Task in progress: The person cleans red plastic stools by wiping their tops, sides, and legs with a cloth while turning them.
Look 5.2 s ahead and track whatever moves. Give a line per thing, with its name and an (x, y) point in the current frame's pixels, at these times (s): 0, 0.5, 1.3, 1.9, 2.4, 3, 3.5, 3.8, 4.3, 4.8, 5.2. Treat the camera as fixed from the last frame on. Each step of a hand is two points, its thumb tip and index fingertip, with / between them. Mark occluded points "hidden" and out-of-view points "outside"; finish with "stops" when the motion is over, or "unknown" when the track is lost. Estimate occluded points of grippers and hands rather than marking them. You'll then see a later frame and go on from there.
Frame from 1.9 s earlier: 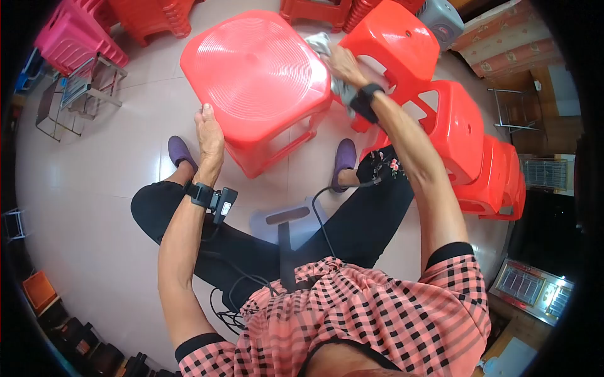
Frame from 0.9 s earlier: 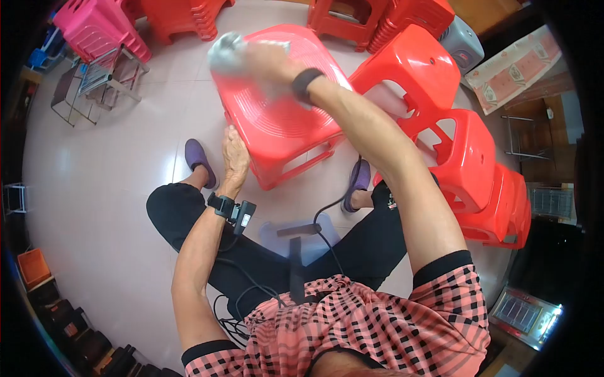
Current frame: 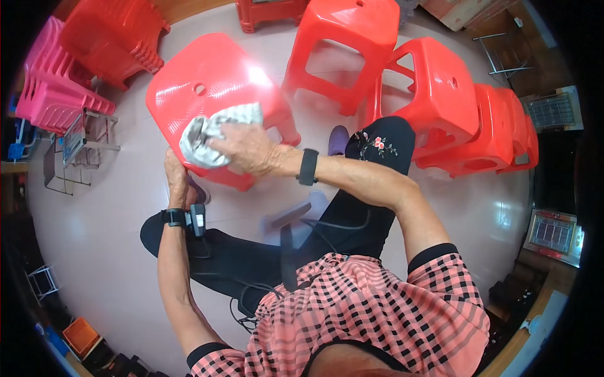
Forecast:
red plastic stool: (221, 106) (212, 109) (224, 102) (224, 99) (222, 99) (208, 99) (209, 105) (204, 109) (202, 124) stops
grey-white cloth: (213, 135) (285, 124) (279, 143) (262, 98) (253, 84) (271, 119) (250, 78) (248, 121) (241, 124) (228, 125) (231, 124)
left hand: (181, 143)/(189, 143) (181, 127)/(169, 116) (207, 125)/(194, 108) (205, 129)/(188, 113) (207, 128)/(190, 112) (203, 127)/(194, 106) (205, 127)/(193, 106) (181, 150)/(176, 126) (189, 152)/(184, 132) stops
right hand: (227, 148)/(218, 140) (282, 122)/(286, 114) (281, 136)/(282, 133) (268, 107)/(267, 101) (256, 92)/(250, 85) (271, 116)/(270, 105) (236, 74)/(231, 70) (236, 117)/(240, 114) (231, 126)/(232, 122) (214, 151)/(222, 132) (217, 151)/(219, 129)

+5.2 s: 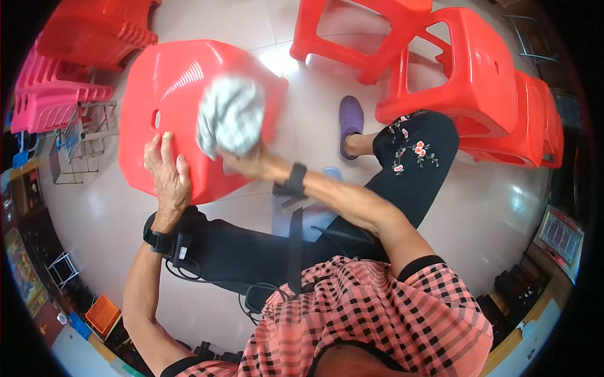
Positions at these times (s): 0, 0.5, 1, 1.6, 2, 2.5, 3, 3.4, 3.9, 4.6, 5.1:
red plastic stool: (191, 117) (199, 114) (201, 111) (198, 113) (195, 113) (193, 121) (189, 117) (188, 118) (190, 125) (189, 105) (191, 112)
grey-white cloth: (230, 115) (256, 54) (292, 79) (286, 86) (264, 158) (275, 103) (258, 121) (254, 46) (231, 43) (250, 123) (227, 33)
left hand: (177, 158)/(167, 133) (180, 164)/(168, 140) (181, 165)/(164, 145) (180, 161)/(167, 138) (178, 156)/(167, 132) (179, 156)/(168, 133) (178, 154)/(168, 131) (185, 164)/(175, 146) (181, 205)/(191, 201) (134, 153)/(124, 150) (168, 133)/(149, 115)
right hand: (216, 152)/(215, 123) (252, 47)/(243, 56) (284, 78)/(285, 76) (263, 110)/(268, 109) (260, 162)/(251, 145) (264, 111)/(275, 99) (260, 105)/(265, 102) (252, 27)/(257, 20) (222, 38)/(221, 37) (248, 121)/(257, 101) (226, 29)/(233, 20)

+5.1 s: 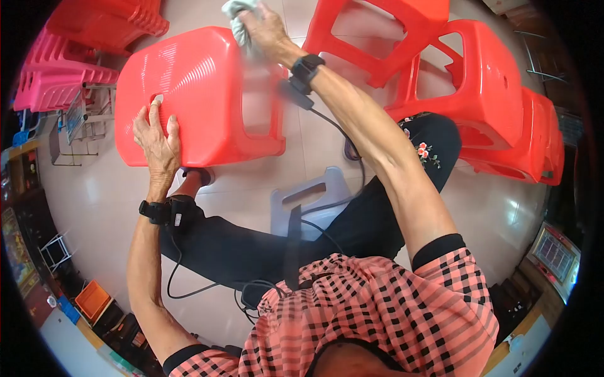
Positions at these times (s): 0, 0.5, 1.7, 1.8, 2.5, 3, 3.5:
red plastic stool: (198, 99) (204, 96) (202, 95) (202, 97) (188, 120) (187, 138) (179, 160)
grey-white cloth: (242, 23) (247, 145) (281, 75) (280, 79) (286, 143) (275, 156) (288, 105)
left hand: (174, 118)/(156, 99) (169, 116)/(155, 100) (171, 121)/(156, 101) (172, 120)/(157, 100) (171, 118)/(158, 99) (168, 124)/(146, 107) (140, 212)/(138, 199)
right hand: (241, 19)/(248, 11) (248, 162)/(241, 150) (275, 73)/(285, 68) (272, 89)/(283, 82) (280, 118)/(283, 128) (269, 134)/(262, 137) (294, 85)/(281, 85)

